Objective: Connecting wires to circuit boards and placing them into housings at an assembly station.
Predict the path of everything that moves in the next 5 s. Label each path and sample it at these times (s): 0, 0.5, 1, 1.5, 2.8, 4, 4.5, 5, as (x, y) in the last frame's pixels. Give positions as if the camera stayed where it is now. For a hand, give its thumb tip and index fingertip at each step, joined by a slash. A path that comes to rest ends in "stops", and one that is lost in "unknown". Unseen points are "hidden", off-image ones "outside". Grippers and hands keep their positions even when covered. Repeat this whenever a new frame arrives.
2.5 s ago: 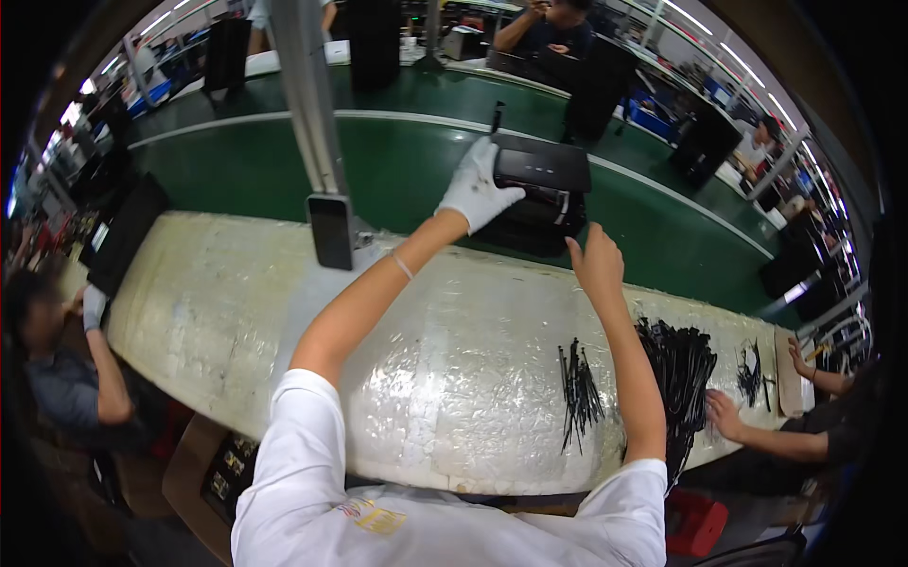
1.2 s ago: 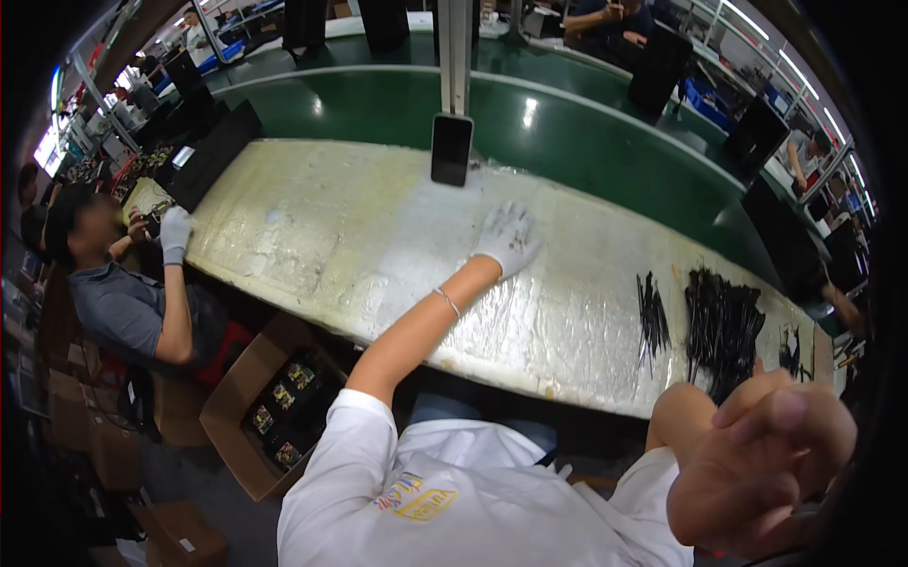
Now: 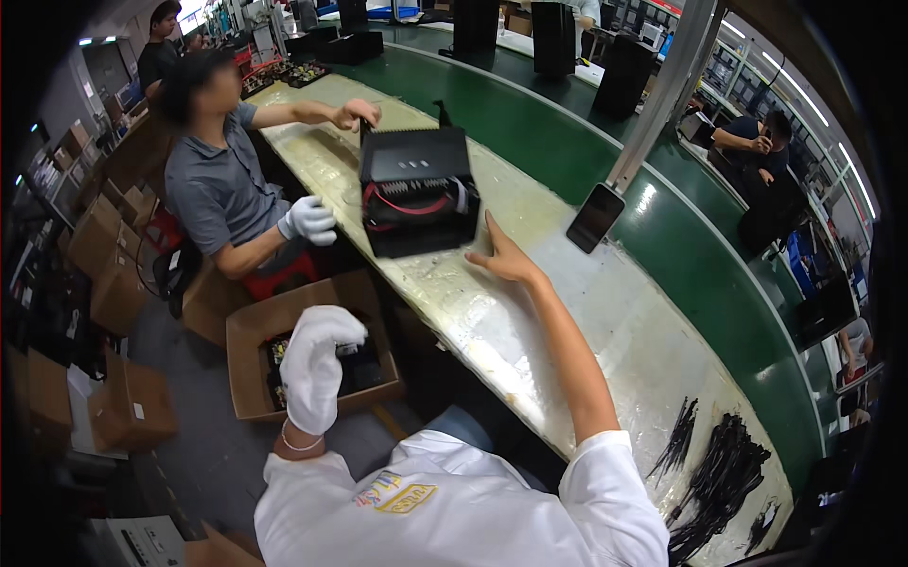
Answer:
black plastic housing with metal fins: (418, 206) (464, 306) (631, 381) (662, 340) stops
black cover with circuit board: (416, 156) (474, 278) (646, 368) (668, 387) (584, 434) stops
black power cable: hidden hidden hidden (713, 434) (686, 401) (692, 384) (678, 359) (678, 359)
black zip tie: hidden hidden hidden hidden hidden hidden (678, 399) (656, 409)
left hand: (334, 347)/(352, 340) (424, 272)/(417, 255) (630, 336)/(610, 316) (636, 361)/(644, 349) (776, 279)/(769, 295) (752, 349)/(745, 343) (650, 398)/(645, 389) (630, 404)/(633, 403)
right hand: (467, 253)/(487, 212) (519, 364)/(519, 332) (607, 449)/(616, 431) (690, 423)/(696, 412) (656, 440)/(637, 434) (623, 434)/(625, 431) (679, 396)/(683, 397) (680, 409)/(675, 408)

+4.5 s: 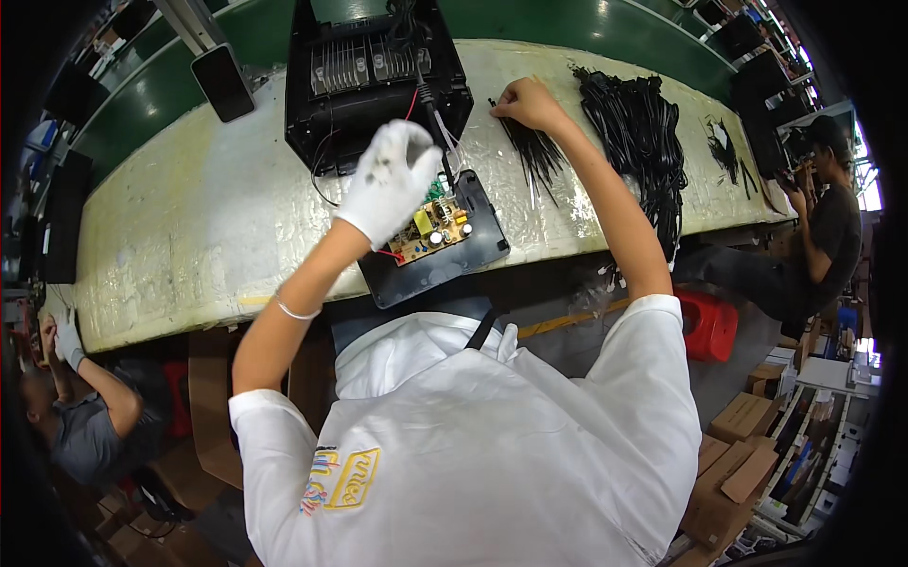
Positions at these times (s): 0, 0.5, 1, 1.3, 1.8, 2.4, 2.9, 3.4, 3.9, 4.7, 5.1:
black cover with circuit board: (431, 238) (431, 238) (431, 238) (431, 238) (431, 238) (431, 238) (431, 238) (431, 238) (431, 238) (437, 235) (460, 230)
black zip tie: (499, 109) (476, 141) (432, 141) (428, 132) (450, 150) (447, 150) (467, 146) (463, 143) (461, 146) hidden hidden
left hand: (430, 146)/(420, 141) (443, 163)/(450, 158) (425, 154)/(418, 151) (421, 151)/(417, 147) (407, 173)/(440, 141) (403, 174)/(437, 140) (451, 166)/(469, 136) (441, 153)/(420, 131) (452, 149)/(422, 138) (381, 298)/(386, 287) (397, 291)/(396, 255)
right hand: (496, 106)/(503, 103) (502, 117)/(497, 121) (467, 160)/(463, 152) (452, 160)/(443, 149) (463, 160)/(461, 148) (459, 159)/(457, 146) (468, 163)/(466, 156) (486, 146)/(488, 145) (476, 157)/(484, 153) (367, 164)/(357, 160) (389, 173)/(384, 160)

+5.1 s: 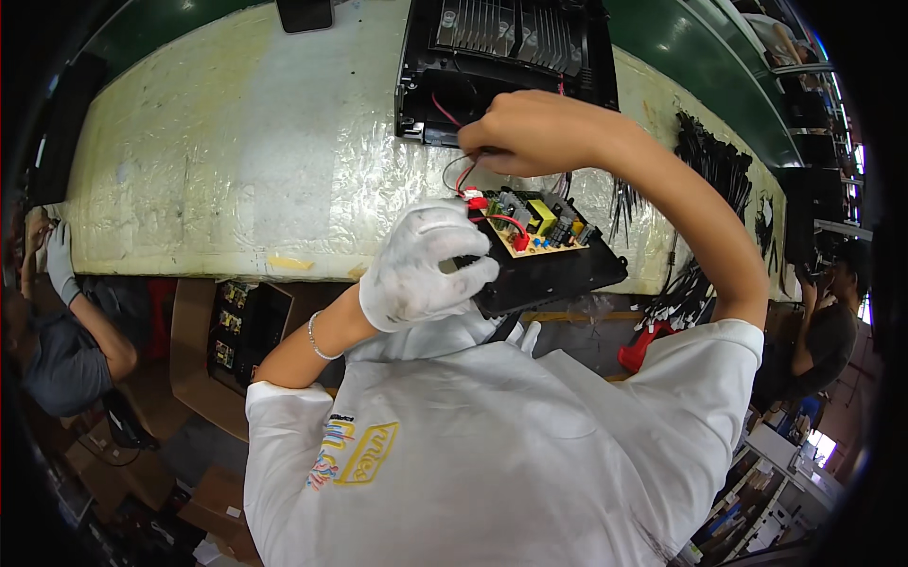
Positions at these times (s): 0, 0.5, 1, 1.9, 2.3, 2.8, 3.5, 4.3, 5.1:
black plastic housing with metal fins: (508, 60) (508, 60) (508, 60) (508, 60) (508, 60) (508, 60) (508, 60) (476, 63) outside
black cover with circuit board: (539, 244) (525, 224) (531, 226) (536, 232) (534, 231) (532, 231) (536, 228) (499, 3) outside
left hand: (469, 298)/(487, 268) (489, 230)/(469, 174) (472, 192)/(475, 160) (468, 202)/(475, 179) (465, 199)/(472, 175) (467, 199)/(477, 179) (465, 201)/(472, 183) outside outside
right hand: (491, 164)/(487, 145) (509, 164)/(524, 138) (538, 157)/(531, 147) (524, 161)/(517, 156) (534, 168)/(518, 147) (524, 157)/(502, 143) (537, 176)/(515, 165) outside (608, 28)/outside

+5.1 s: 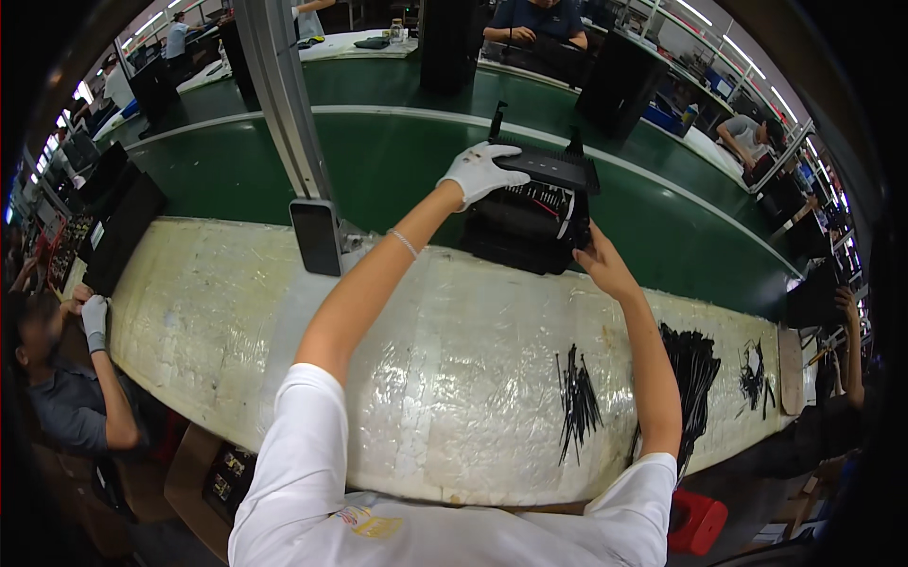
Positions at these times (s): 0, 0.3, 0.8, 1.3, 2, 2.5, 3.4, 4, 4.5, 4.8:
black plastic housing with metal fins: (528, 213) (547, 207) (548, 204) (548, 204) (548, 204) hidden hidden hidden hidden hidden
black plastic housing with metal fins: hidden hidden hidden hidden hidden hidden (88, 210) (88, 210) (180, 326) (255, 423)
black cover with circuit board: hidden hidden hidden hidden hidden hidden hidden (55, 422) (122, 323) (193, 424)
left hand: (525, 183)/(515, 153) (530, 193)/(488, 138) (426, 293)/(416, 263) (447, 270)/(424, 237) (450, 271)/(451, 253) (449, 270)/(451, 252) (446, 267)/(446, 248) outside/(214, 558) (128, 330)/(115, 322) (211, 404)/(187, 368)
right hand: (573, 254)/(583, 214) (597, 244)/(619, 213) (459, 262)/(469, 240) (455, 272)/(455, 262) (454, 271)/(455, 262) (454, 272)/(456, 261) (452, 271)/(454, 258) (299, 375)/(292, 319) (235, 319)/(233, 299) (352, 432)/(341, 417)

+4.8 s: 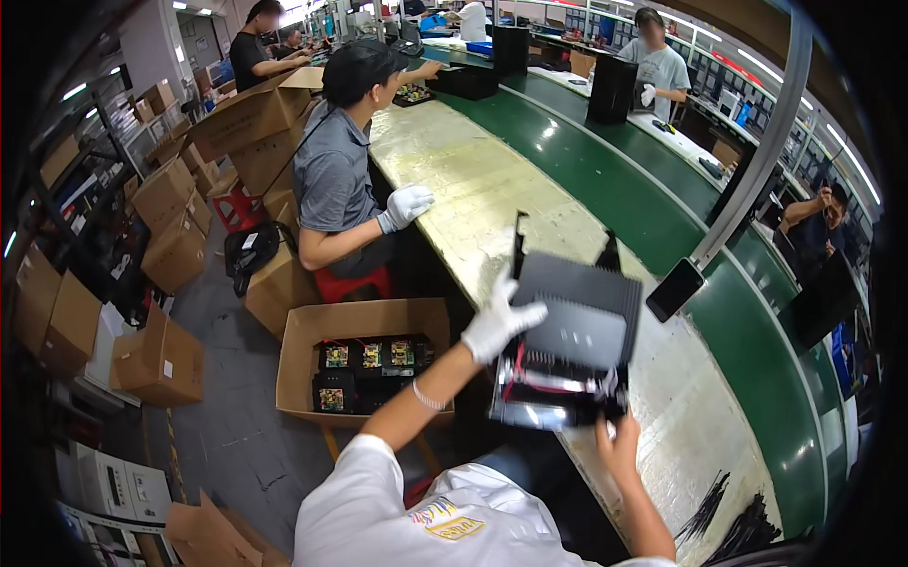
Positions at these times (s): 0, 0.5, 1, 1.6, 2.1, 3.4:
black plastic housing with metal fins: (563, 354) (683, 443) (699, 426) stops
black cover with circuit board: (575, 315) (713, 424) (730, 453) (614, 497) (648, 512) (617, 498)
black power cable: hidden hidden hidden hidden (732, 537) (706, 456)
left hand: (547, 313)/(520, 272) (695, 401)/(679, 368) (674, 434)/(690, 417) (548, 490)/(593, 455) (636, 507)/(659, 486) (797, 395)/(788, 393)
right hand: (603, 417)/(606, 402) (639, 522)/(666, 505) (720, 493)/(739, 476) (716, 550)/(725, 551) (725, 546)/(728, 551) (660, 496)/(662, 491)

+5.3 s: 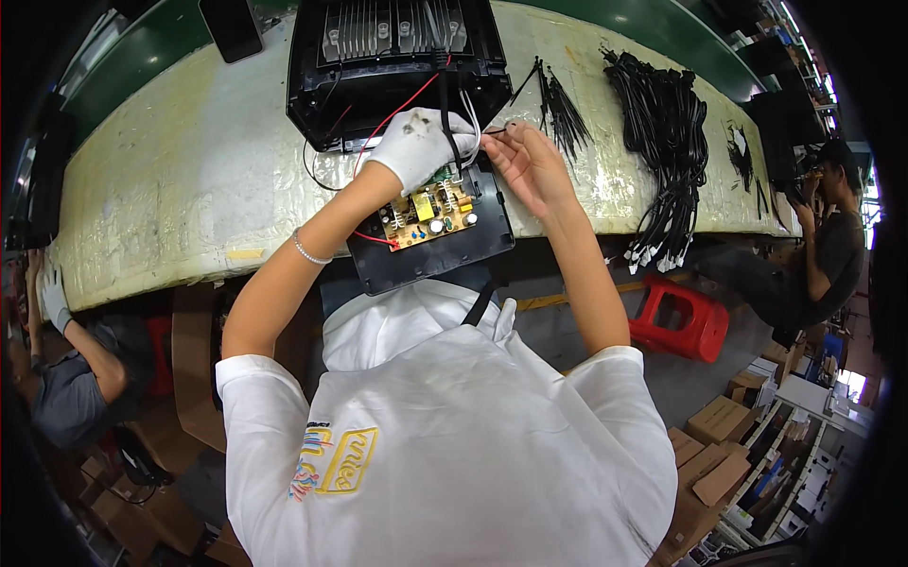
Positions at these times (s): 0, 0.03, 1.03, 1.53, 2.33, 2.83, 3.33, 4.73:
black cover with circuit board: (430, 224) (430, 224) (430, 224) (430, 224) (430, 224) (430, 224) (430, 224) (453, 202)
black zip tie: (491, 132) (490, 132) (472, 137) (473, 137) (490, 133) (495, 133) (486, 133) hidden
left hand: (467, 142)/(467, 143) (465, 142)/(464, 142) (431, 148)/(466, 128) (426, 154)/(462, 129) (463, 151)/(472, 136) (463, 143)/(468, 122) (471, 128)/(439, 125) (394, 190)/(377, 164)
right hand: (512, 126)/(503, 130) (508, 128)/(501, 131) (483, 148)/(483, 135) (485, 149)/(483, 137) (505, 141)/(503, 141) (523, 138)/(523, 138) (497, 144)/(520, 144) (415, 125)/(390, 101)

